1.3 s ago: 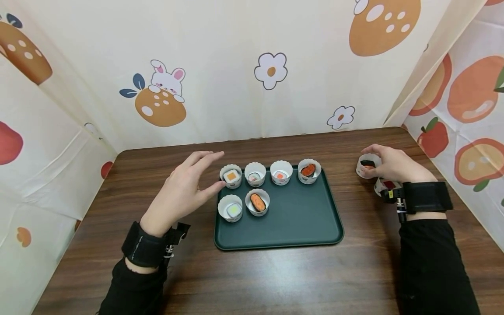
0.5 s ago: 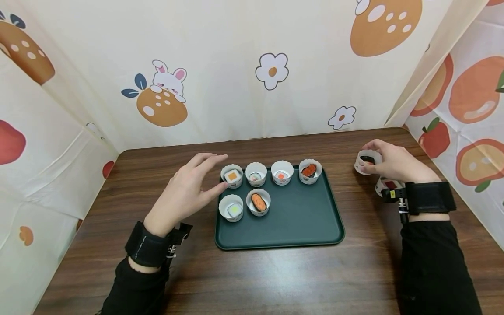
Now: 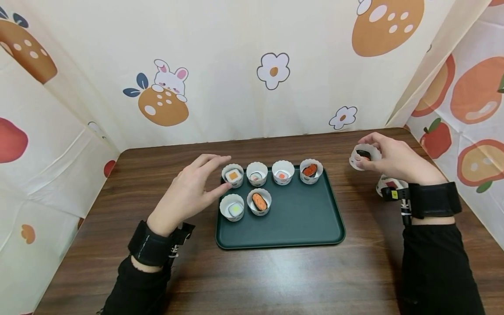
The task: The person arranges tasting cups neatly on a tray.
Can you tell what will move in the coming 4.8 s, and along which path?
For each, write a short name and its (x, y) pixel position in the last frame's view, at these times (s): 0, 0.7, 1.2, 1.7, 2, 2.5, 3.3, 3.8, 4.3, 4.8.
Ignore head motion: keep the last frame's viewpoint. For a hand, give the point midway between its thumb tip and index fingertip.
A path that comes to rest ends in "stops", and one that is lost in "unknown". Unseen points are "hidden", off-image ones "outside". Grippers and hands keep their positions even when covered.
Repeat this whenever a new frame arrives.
white cup with seaweed-wrapped salmon nigiri: (364, 157) (353, 154) (343, 155) (332, 159) (322, 164) (304, 176) (292, 183) (283, 189) (278, 190) (275, 188)
left hand: (229, 173) (234, 174) (236, 175) (244, 179) (249, 182) (259, 189) (270, 197) (270, 195) (265, 192) (267, 190)
right hand: (361, 152) (348, 150) (337, 151) (326, 157) (314, 163) (297, 177) (285, 185) (276, 192) (277, 191) (280, 184)

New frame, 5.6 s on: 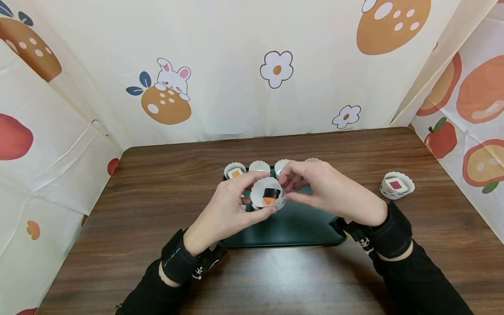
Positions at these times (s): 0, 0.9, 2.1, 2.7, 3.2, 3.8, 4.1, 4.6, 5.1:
white cup with seaweed-wrapped salmon nigiri: (267, 194) (266, 200) (284, 197) (292, 197) stops
left hand: (272, 195) (277, 201) (295, 199) (303, 200) (303, 201) (301, 201) (301, 202) (302, 203) (303, 198)
right hand: (284, 194) (282, 203) (316, 179) (325, 175) (324, 175) (322, 175) stops

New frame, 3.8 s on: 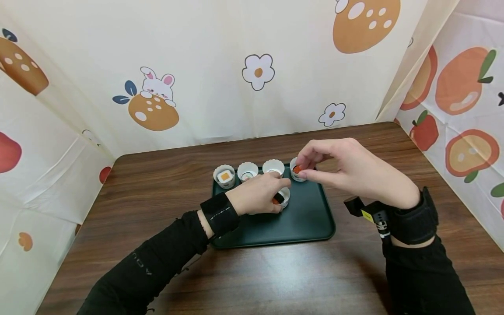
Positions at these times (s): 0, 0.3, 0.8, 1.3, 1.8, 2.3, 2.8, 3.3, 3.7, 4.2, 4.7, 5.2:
white cup with red-centered sushi roll: (371, 182) (371, 182) (371, 182) (371, 182) (371, 182) (371, 182) (371, 182) (371, 182) (371, 182) (372, 181) (369, 181) (363, 175)
left hand: (287, 200) (288, 201) (288, 201) (288, 197) (263, 172) (213, 170) (206, 170) (207, 172) (207, 173) (208, 174) (210, 175) (213, 177)
right hand: (299, 173) (299, 174) (299, 173) (298, 174) (298, 173) (296, 172) (304, 168) (341, 171) (367, 176) (374, 181) (373, 182) (364, 176)

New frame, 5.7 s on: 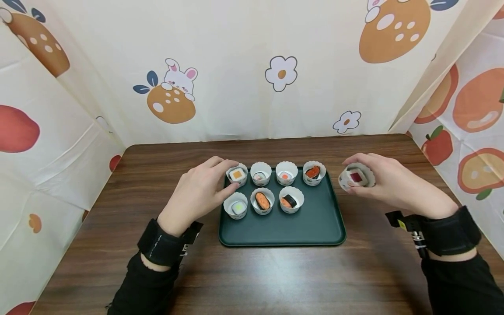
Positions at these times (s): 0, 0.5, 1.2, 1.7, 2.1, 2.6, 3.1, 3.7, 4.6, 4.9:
white cup with red-centered sushi roll: (356, 178) (320, 174) (298, 183) (290, 188) (284, 191) (280, 190) (276, 189) (272, 189) (269, 190) (267, 192)
left hand: (237, 177) (250, 183) (265, 191) (273, 195) (273, 197) (270, 196) (268, 191) (271, 191) stops
right hand: (348, 178) (312, 175) (291, 184) (281, 190) (276, 193) (275, 192) (275, 190) (278, 189) (286, 198) (284, 200)

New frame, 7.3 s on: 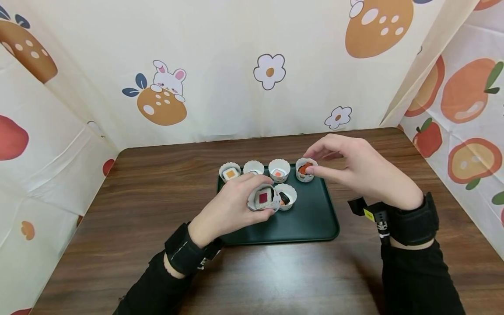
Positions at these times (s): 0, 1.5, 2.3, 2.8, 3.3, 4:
white cup with red-centered sushi roll: (264, 199) (319, 193) (317, 194) stops
left hand: (274, 199) (326, 195) (322, 197) (324, 197) (320, 184) (259, 183)
right hand: (308, 166) (336, 151) (333, 152) (331, 153) (327, 154) (326, 157)

